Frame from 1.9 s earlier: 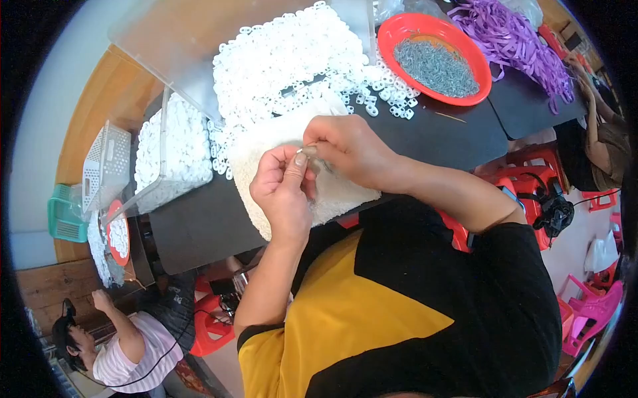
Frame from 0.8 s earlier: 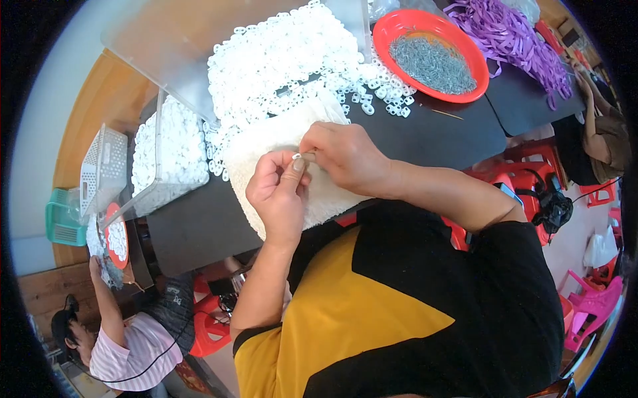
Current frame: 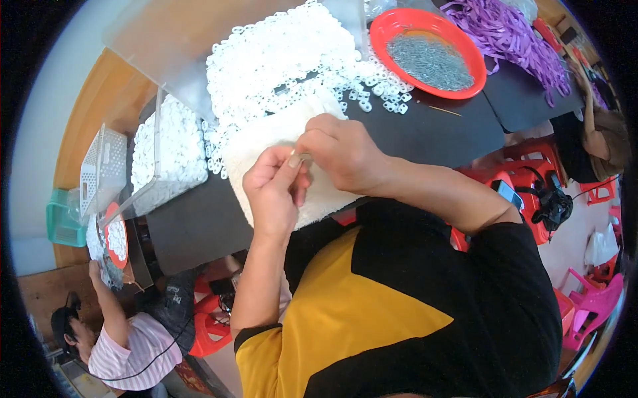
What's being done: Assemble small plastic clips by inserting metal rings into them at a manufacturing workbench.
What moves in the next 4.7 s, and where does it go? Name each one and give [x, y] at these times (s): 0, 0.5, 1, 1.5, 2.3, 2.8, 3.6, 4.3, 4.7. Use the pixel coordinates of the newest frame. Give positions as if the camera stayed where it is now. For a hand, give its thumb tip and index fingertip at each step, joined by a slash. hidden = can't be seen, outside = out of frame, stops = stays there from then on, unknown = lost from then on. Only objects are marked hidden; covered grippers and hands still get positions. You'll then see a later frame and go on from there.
small white plastic clip: [295, 153] [298, 162] [297, 161] [292, 161] [290, 160] [292, 156] [307, 153] [318, 149] [319, 150]
small white plastic clip: hidden hidden [364, 109] [321, 131] [311, 139] [307, 146] [317, 145] [322, 141] [322, 146]
left hand: [295, 155]/[301, 159] [293, 162]/[297, 166] [294, 164]/[298, 166] [290, 164]/[294, 165] [286, 162]/[292, 163] [289, 158]/[294, 161] [303, 153]/[306, 158] [318, 151]/[321, 152] [318, 153]/[322, 155]
right hand: [313, 153]/[305, 149] [368, 108]/[378, 105] [369, 108]/[371, 102] [337, 124]/[329, 119] [322, 138]/[319, 131] [308, 144]/[311, 143] [324, 142]/[328, 142] [328, 142]/[332, 149] [333, 143]/[336, 144]

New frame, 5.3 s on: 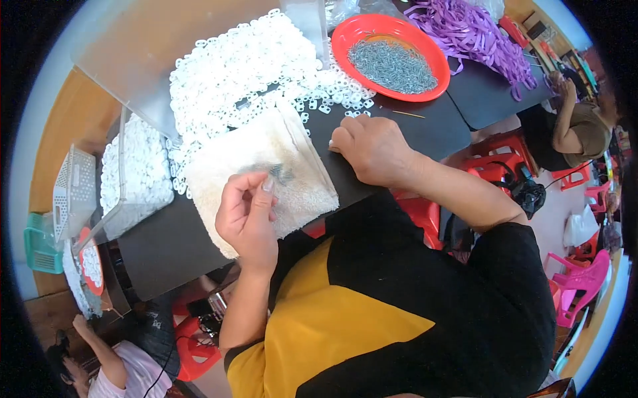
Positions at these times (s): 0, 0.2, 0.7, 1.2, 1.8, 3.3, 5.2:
left hand: [265, 182]/[263, 178] [267, 187]/[265, 182] [274, 192]/[269, 187] [276, 191]/[272, 187] [305, 206]/[297, 188] [313, 196]/[296, 189] [286, 185]/[283, 183]
right hand: [339, 149]/[343, 142] [346, 152]/[344, 144] [351, 153]/[350, 146] [334, 147]/[345, 139] [303, 189]/[317, 204] [306, 191]/[308, 201] [321, 104]/[322, 101]

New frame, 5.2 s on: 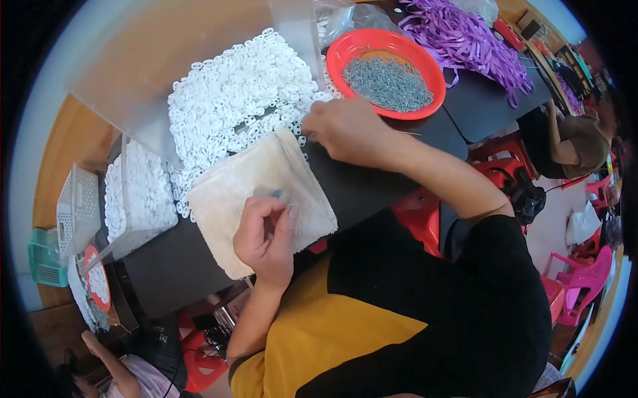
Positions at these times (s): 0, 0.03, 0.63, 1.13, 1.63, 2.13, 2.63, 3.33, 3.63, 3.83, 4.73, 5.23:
small white plastic clip: hidden hidden hidden [351, 201] [314, 174] [309, 198] [238, 200] [239, 206] [241, 208] [237, 206] [251, 196] [252, 196]
left hand: [286, 211]/[283, 209] [286, 211]/[284, 209] [290, 207]/[285, 205] [286, 206]/[281, 205] [279, 201]/[284, 199] [290, 189]/[307, 194] [230, 199]/[237, 192] [235, 206]/[238, 196] [235, 210]/[236, 198] [234, 209]/[235, 196] [251, 199]/[249, 191] [250, 200]/[250, 194]
right hand: [318, 127]/[319, 124] [315, 135]/[314, 131] [319, 142]/[313, 136] [370, 217]/[368, 203] [324, 176]/[322, 169] [336, 195]/[332, 188] [384, 206]/[379, 200] [273, 182]/[268, 180] [262, 183]/[259, 180] [258, 192]/[258, 188] [263, 187]/[262, 184] [265, 190]/[263, 186]

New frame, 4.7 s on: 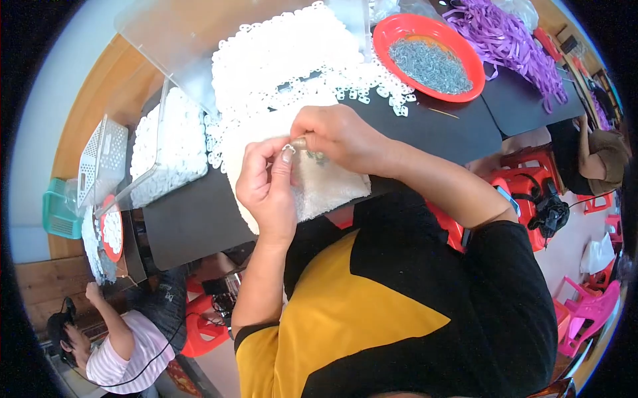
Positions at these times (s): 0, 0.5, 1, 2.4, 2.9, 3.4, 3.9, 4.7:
small white plastic clip: hidden hidden hidden [393, 113] [380, 129] [387, 150] [387, 149] [309, 128]
right hand: [302, 141]/[300, 139] [303, 144]/[301, 141] [301, 139]/[299, 136] [400, 110]/[395, 103] [398, 141]/[391, 136] [401, 154]/[400, 144] [392, 152]/[390, 144] [317, 131]/[312, 125]

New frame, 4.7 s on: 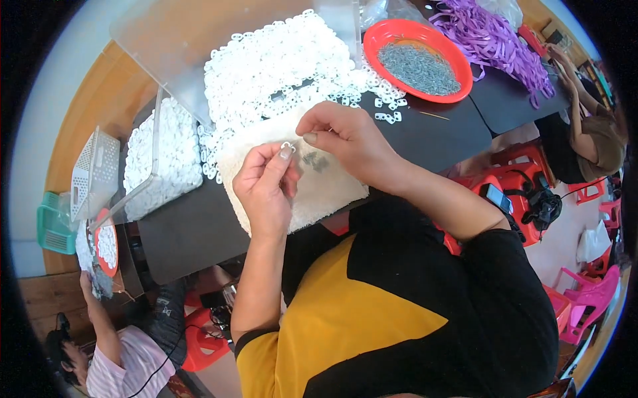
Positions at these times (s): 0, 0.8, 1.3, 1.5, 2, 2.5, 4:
small white plastic clip: [287, 146] [287, 144] [298, 142] [301, 141] [306, 140] [308, 142] [318, 151]
small white plastic clip: [304, 135] [304, 128] [310, 128] [312, 128] [309, 133] [312, 135] [318, 141]
left hand: [282, 149]/[287, 149] [284, 147]/[289, 149] [293, 143]/[298, 145] [297, 143]/[302, 145] [300, 143]/[304, 144] [304, 144]/[309, 145] [307, 149]/[312, 149]
right hand: [312, 138]/[308, 132] [312, 133]/[305, 125] [318, 135]/[308, 122] [321, 134]/[312, 122] [318, 136]/[312, 130] [323, 141]/[319, 140] [328, 142]/[323, 147]

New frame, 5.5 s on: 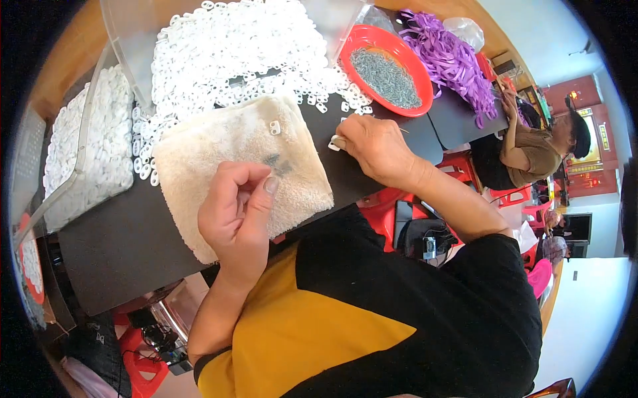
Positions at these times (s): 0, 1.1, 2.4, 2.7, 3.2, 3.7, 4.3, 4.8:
small white plastic clip: [334, 145] [334, 145] [305, 193] [307, 199] hidden hidden hidden hidden
left hand: [269, 183]/[264, 178] [275, 185]/[269, 182] [306, 199]/[301, 183] [305, 202]/[298, 190] [80, 131]/[67, 118] [262, 173]/[269, 160] [240, 158]/[245, 151] [261, 125]/[260, 120]
right hand: [343, 145]/[346, 137] [346, 150]/[345, 143] [316, 183]/[314, 196] [316, 189]/[314, 198] [332, 137]/[329, 139] [297, 162]/[300, 155] [288, 128]/[285, 125] [289, 106]/[288, 102]

